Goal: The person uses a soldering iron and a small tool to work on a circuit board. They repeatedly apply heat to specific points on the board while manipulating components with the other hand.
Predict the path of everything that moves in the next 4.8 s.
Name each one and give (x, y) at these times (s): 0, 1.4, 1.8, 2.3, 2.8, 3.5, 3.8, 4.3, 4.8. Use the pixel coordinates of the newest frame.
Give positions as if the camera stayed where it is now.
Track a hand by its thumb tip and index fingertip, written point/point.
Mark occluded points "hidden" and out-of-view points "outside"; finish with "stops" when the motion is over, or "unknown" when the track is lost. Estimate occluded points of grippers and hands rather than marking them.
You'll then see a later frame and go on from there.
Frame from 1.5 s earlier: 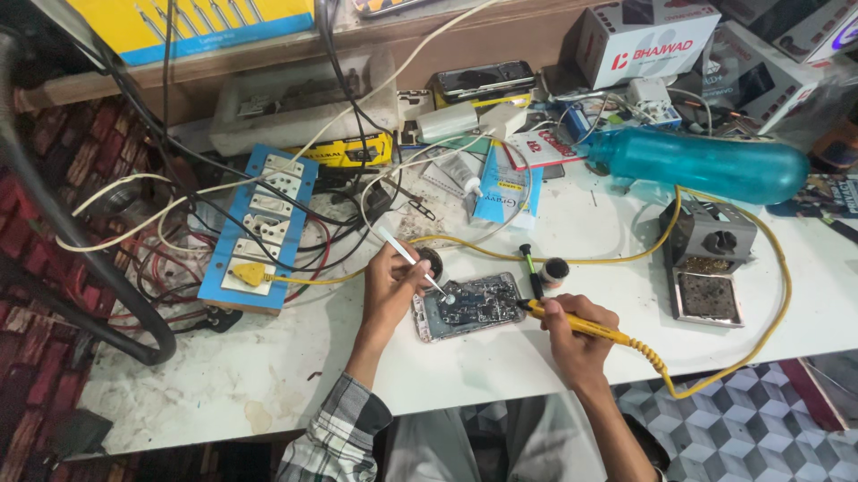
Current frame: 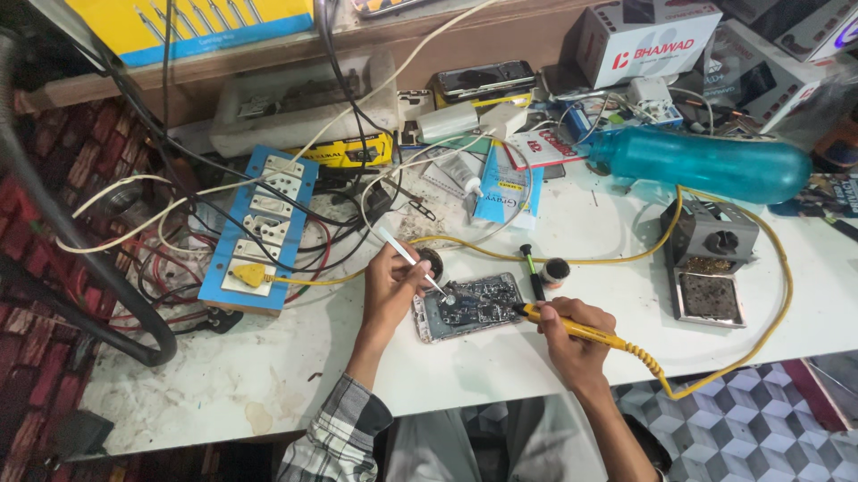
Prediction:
right hand: (546, 303)/(544, 315) (543, 305)/(542, 315) (541, 304)/(542, 316) (542, 304)/(542, 315) (568, 301)/(565, 315) (567, 300)/(563, 324) (563, 301)/(559, 319) stops

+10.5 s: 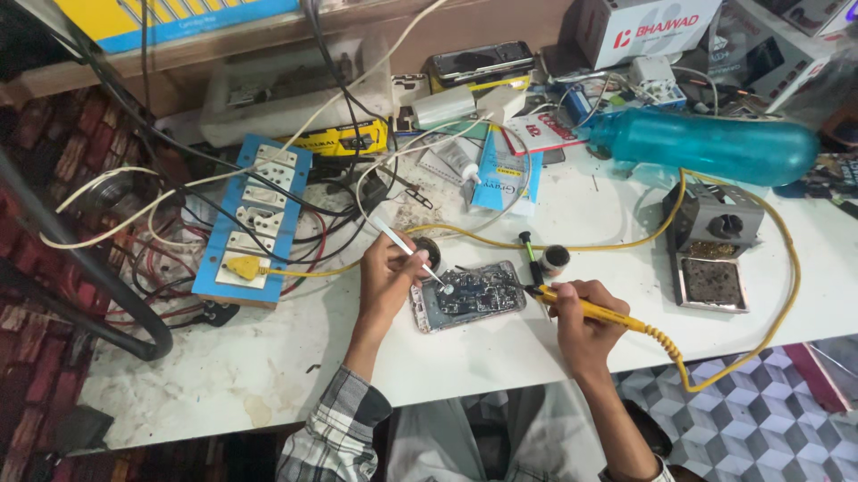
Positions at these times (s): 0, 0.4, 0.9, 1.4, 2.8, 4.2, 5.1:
yellow soldering iron: (595, 311) (604, 310) (597, 314) (594, 315) (593, 316) (580, 315) (579, 316)
right hand: (567, 284)/(560, 299) (575, 282)/(568, 296) (566, 287)/(562, 305) (561, 286)/(559, 304) (562, 288)/(559, 305) (544, 291)/(541, 303) (541, 294)/(540, 301)

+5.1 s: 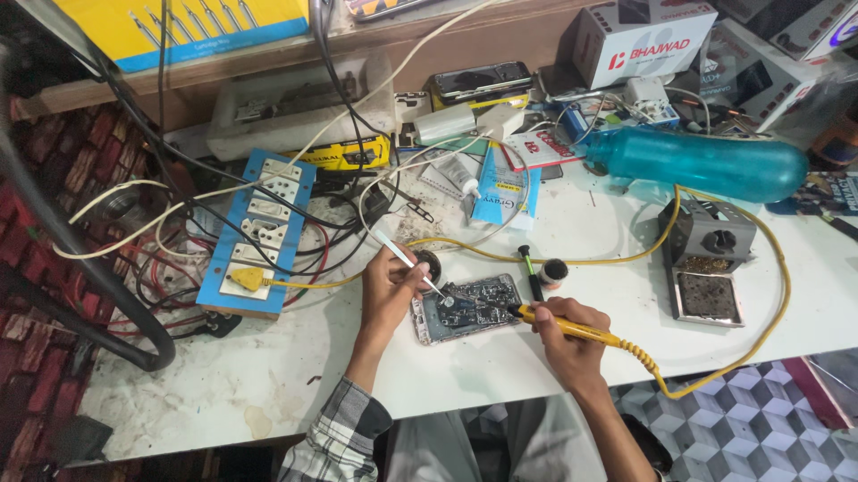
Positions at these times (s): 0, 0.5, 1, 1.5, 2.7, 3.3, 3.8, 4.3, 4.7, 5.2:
yellow soldering iron: (576, 328) (575, 327) (577, 326) (577, 326) (601, 325) (593, 326) stops
right hand: (540, 306)/(538, 314) (539, 305)/(537, 312) (540, 303)/(536, 312) (540, 302)/(537, 314) (576, 299)/(569, 315) (562, 301)/(557, 318) (564, 299)/(561, 323) (559, 301)/(556, 319) (564, 299)/(561, 319) (559, 296)/(554, 311)

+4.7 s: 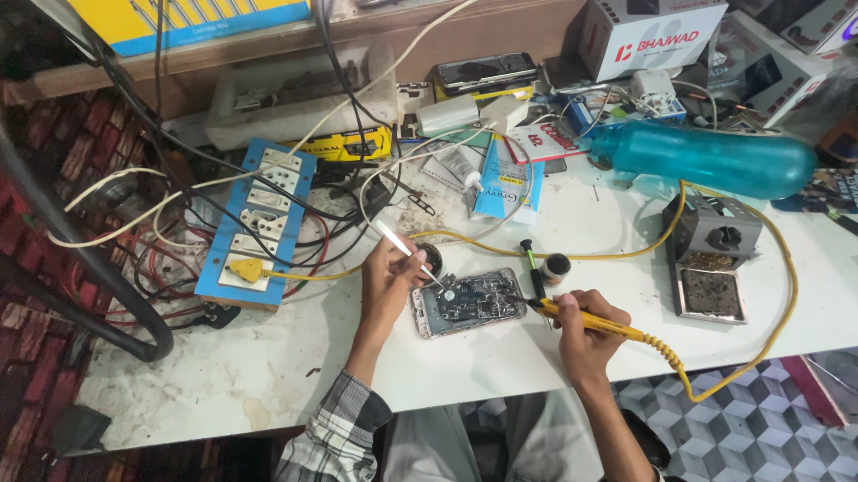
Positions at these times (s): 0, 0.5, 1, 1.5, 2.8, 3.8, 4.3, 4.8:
yellow soldering iron: (597, 321) (595, 318) (603, 319) (600, 318) (614, 316) stops
right hand: (567, 295)/(564, 315) (563, 292)/(557, 307) (575, 290)/(568, 306) (571, 289)/(565, 309) (593, 290)/(581, 307) (585, 287)/(575, 307) (597, 285)/(586, 302) (595, 287)/(584, 303)

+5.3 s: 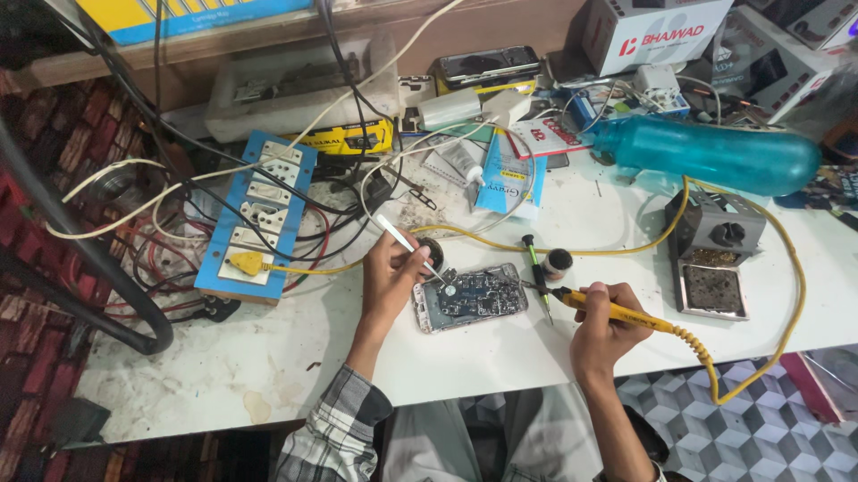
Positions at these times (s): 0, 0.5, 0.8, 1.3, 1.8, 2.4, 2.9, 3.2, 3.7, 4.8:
yellow soldering iron: (618, 311) (615, 305) (624, 301) (602, 308) (587, 309) stops
right hand: (599, 284)/(587, 300) (593, 281)/(583, 302) (601, 276)/(589, 295) (576, 282)/(564, 297) (557, 286)/(548, 296) stops

